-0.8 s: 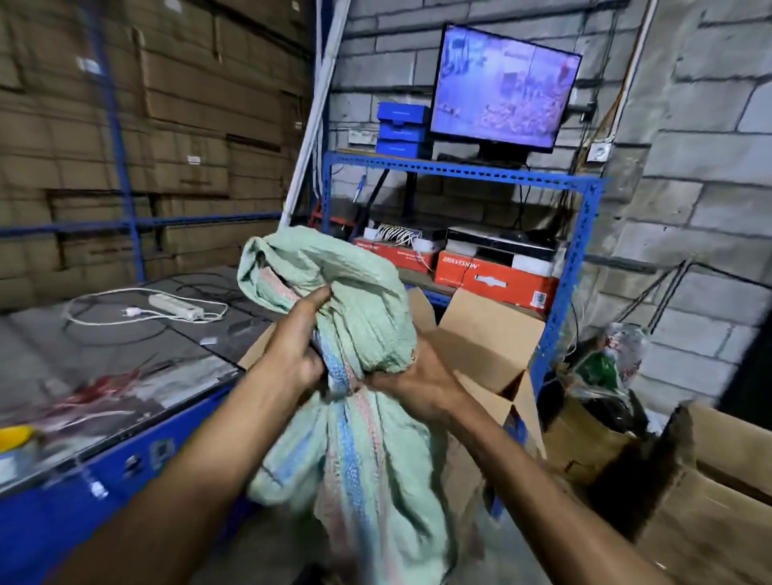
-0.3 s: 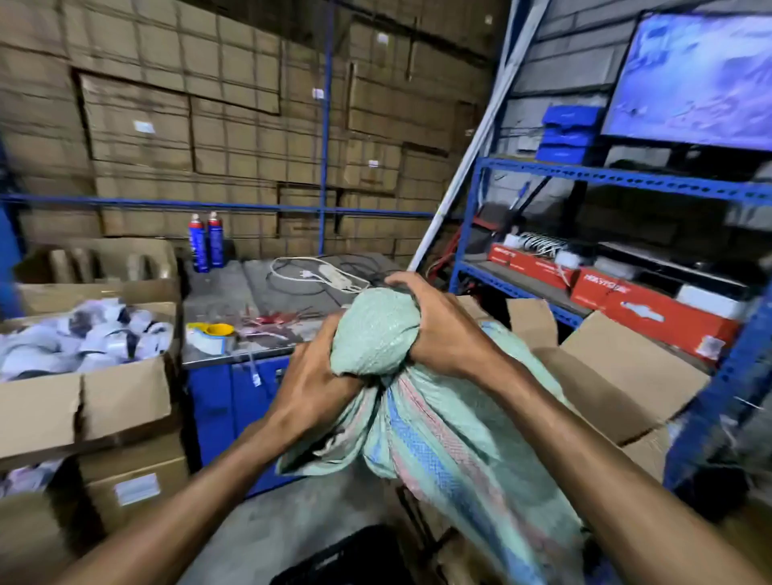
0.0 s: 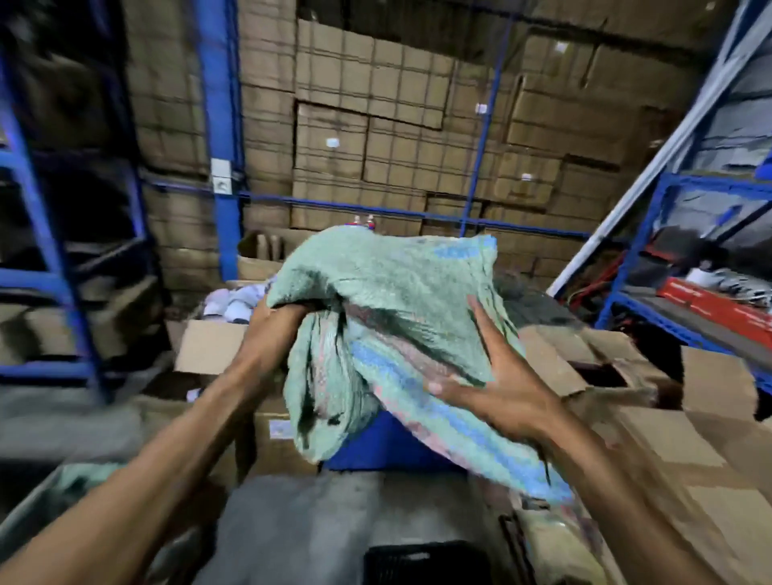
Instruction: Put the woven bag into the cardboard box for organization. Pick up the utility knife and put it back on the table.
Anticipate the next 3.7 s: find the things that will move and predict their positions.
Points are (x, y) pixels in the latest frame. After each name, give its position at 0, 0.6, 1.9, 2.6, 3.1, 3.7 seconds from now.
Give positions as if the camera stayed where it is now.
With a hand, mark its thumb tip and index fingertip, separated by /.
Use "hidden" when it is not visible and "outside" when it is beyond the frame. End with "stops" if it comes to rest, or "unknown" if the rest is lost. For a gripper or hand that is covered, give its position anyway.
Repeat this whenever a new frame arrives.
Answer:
green woven bag: (392, 338) (95, 431) (43, 520) (35, 543) (28, 560) (28, 560)
left hand: (323, 306)/(328, 288) (23, 384)/(23, 391) outside outside outside outside
right hand: (425, 371)/(463, 290) (115, 380)/(131, 351) (10, 553)/(17, 540) outside outside outside

